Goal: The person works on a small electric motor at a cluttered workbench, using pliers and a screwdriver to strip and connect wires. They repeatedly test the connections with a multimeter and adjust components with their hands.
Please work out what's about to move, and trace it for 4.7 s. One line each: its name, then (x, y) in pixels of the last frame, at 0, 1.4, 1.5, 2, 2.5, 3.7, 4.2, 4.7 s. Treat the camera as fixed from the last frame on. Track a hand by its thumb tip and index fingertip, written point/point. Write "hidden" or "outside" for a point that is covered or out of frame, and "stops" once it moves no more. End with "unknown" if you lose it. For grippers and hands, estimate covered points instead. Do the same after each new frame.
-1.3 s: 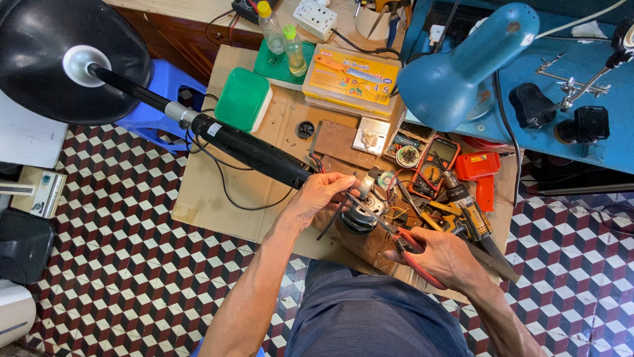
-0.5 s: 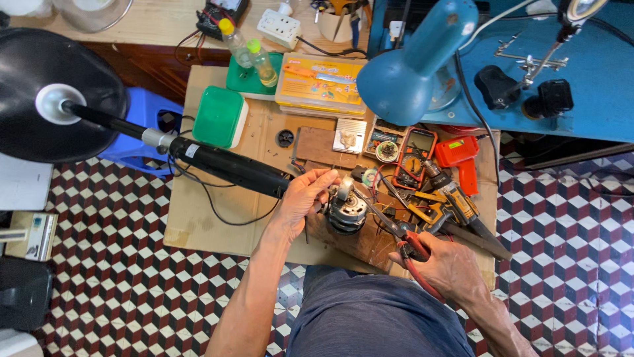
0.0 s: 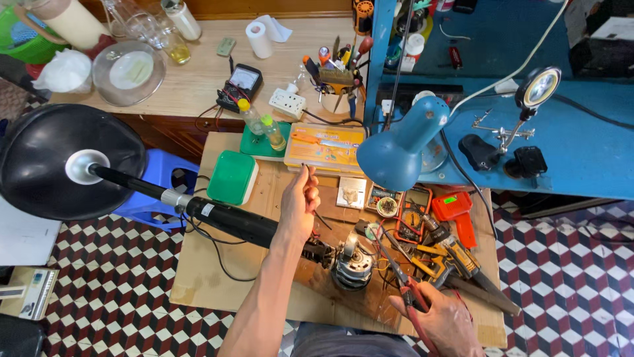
red-handled scissors: (406, 285) (387, 272) (384, 268) hidden hidden hidden hidden hidden
long black heat-shrink tube: (320, 218) (344, 248) (343, 244) (312, 207) (346, 21) (328, 48) (352, 53) (365, 54)
short black heat-shrink sleeve pieces: (303, 166) (346, 191) (341, 187) (292, 166) (284, 161) (296, 185) stops
left hand: (303, 168)/(314, 170) (342, 194)/(352, 200) (340, 190)/(350, 196) (289, 170)/(301, 170) (282, 164)/(293, 168) (295, 186)/(302, 193) (296, 184)/(303, 193) (294, 189)/(298, 197)
right hand: (393, 300)/(410, 290) (375, 287)/(390, 292) (393, 283)/(401, 284) (318, 217)/(319, 199) (337, 21)/(340, 24) (322, 47)/(328, 48) (348, 47)/(349, 50) (360, 49)/(360, 52)

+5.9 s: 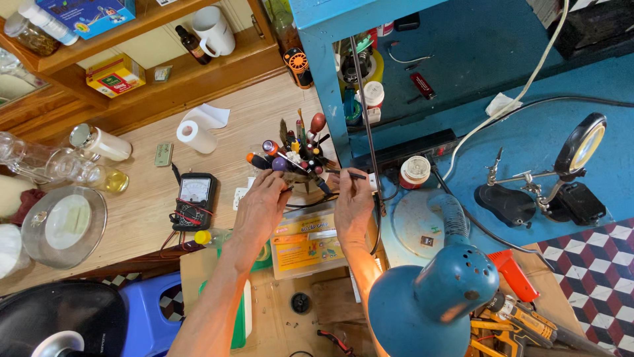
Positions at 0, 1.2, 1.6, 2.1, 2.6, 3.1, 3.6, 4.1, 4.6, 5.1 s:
long black heat-shrink tube: (350, 176) (323, 194) (311, 183) hidden hidden hidden hidden (311, 204) (299, 212) (300, 211)
short black heat-shrink sleeve pieces: hidden (297, 226) (295, 228) (297, 234) (297, 229) (299, 225) (292, 248) (284, 276) (289, 352) (304, 350)
left hand: (288, 194)/(283, 188) (298, 231)/(291, 226) (297, 231)/(291, 224) (294, 236)/(290, 230) (297, 234)/(291, 228) (298, 231)/(292, 224) (297, 225)/(292, 217) (286, 281)/(278, 277) outside/(288, 355) (303, 356)/(307, 354)
right hand: (346, 174)/(342, 172) (314, 195)/(318, 193) (314, 182)/(318, 181) (303, 188)/(308, 185) (316, 187)/(322, 186) (312, 186)/(316, 181) (303, 191)/(305, 185) (317, 214)/(321, 207) (297, 203)/(301, 200) (296, 204)/(301, 201)

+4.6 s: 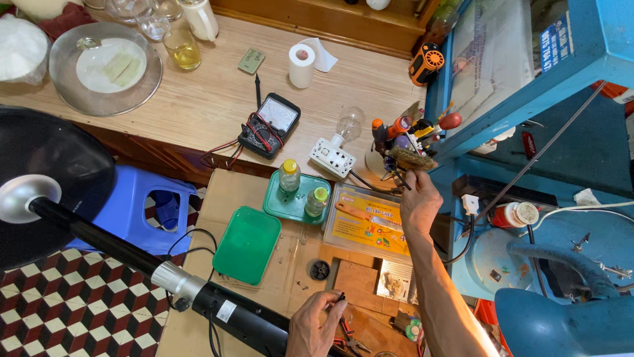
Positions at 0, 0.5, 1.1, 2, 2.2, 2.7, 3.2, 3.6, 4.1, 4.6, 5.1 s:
short black heat-shrink sleeve pieces: (341, 297) (344, 301) (351, 300) (376, 325) outside outside outside outside outside outside outside
left hand: (341, 302)/(335, 299) (345, 307)/(342, 305) (353, 308)/(348, 304) (374, 339)/(379, 327) outside outside outside outside outside outside outside
right hand: (410, 173)/(409, 172) (409, 173)/(410, 172) (401, 182)/(404, 177) (413, 329)/(402, 314) outside outside outside outside outside outside outside

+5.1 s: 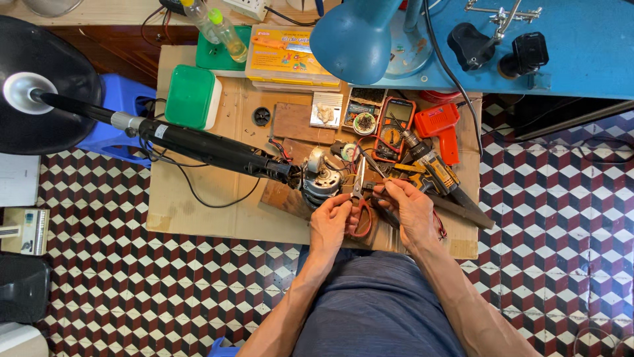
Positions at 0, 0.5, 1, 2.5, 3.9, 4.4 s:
short black heat-shrink sleeve pieces: (352, 200) (352, 200) (356, 180) (362, 188) (361, 184) (359, 182)
thin motor lead wires: (348, 177) (357, 172) (357, 171) (361, 187) (361, 184) (359, 182)
left hand: (348, 201)/(351, 195) (346, 210)/(348, 205) (346, 183)/(352, 182) stops
right hand: (391, 184)/(385, 181) (373, 162)/(370, 160) (368, 159)/(365, 158) (373, 194)/(371, 189) (371, 186)/(367, 185) (366, 181)/(364, 186)

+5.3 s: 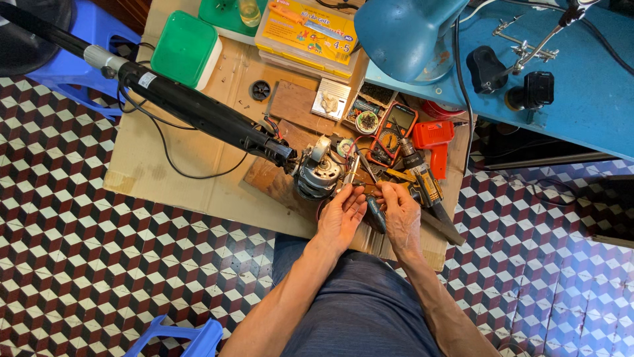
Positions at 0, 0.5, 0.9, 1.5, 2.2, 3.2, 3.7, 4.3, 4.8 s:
thin motor lead wires: (367, 186) (362, 186) (358, 173) (354, 172) (354, 171) (356, 172) (358, 175) (356, 173) (363, 179)
right hand: (388, 186)/(378, 185) (382, 177)/(382, 174) (374, 176)/(367, 172) (359, 175)/(360, 172) (356, 176)/(356, 169) (360, 180)/(357, 170) (362, 177)/(359, 182) (358, 178)/(359, 171) (375, 177)/(371, 170)

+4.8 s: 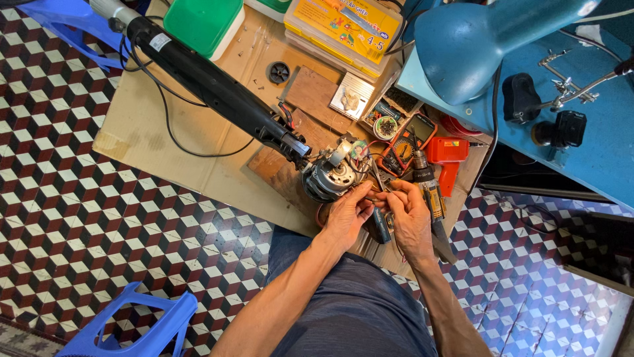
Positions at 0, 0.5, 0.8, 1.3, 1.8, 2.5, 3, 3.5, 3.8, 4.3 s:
thin motor lead wires: (378, 192) (377, 190) (377, 189) (377, 188) (374, 184) (359, 186) (370, 197) (372, 196) (366, 198) (379, 201)
left hand: (365, 186)/(365, 189) (365, 185)/(367, 186) (364, 186)/(369, 188) (364, 185)/(368, 188) (363, 185)/(365, 187) (357, 194)/(360, 194) (357, 193)/(358, 194) (362, 198)/(366, 199) (355, 192)/(359, 192) (334, 211)/(341, 209)
right hand: (394, 194)/(390, 185) (386, 194)/(383, 190) (387, 191)/(384, 190) (386, 192)/(383, 191) (380, 184)/(378, 186) (362, 175)/(362, 173) (381, 202)/(383, 192) (374, 203)/(376, 198) (371, 206)/(377, 205) (409, 202)/(400, 204)

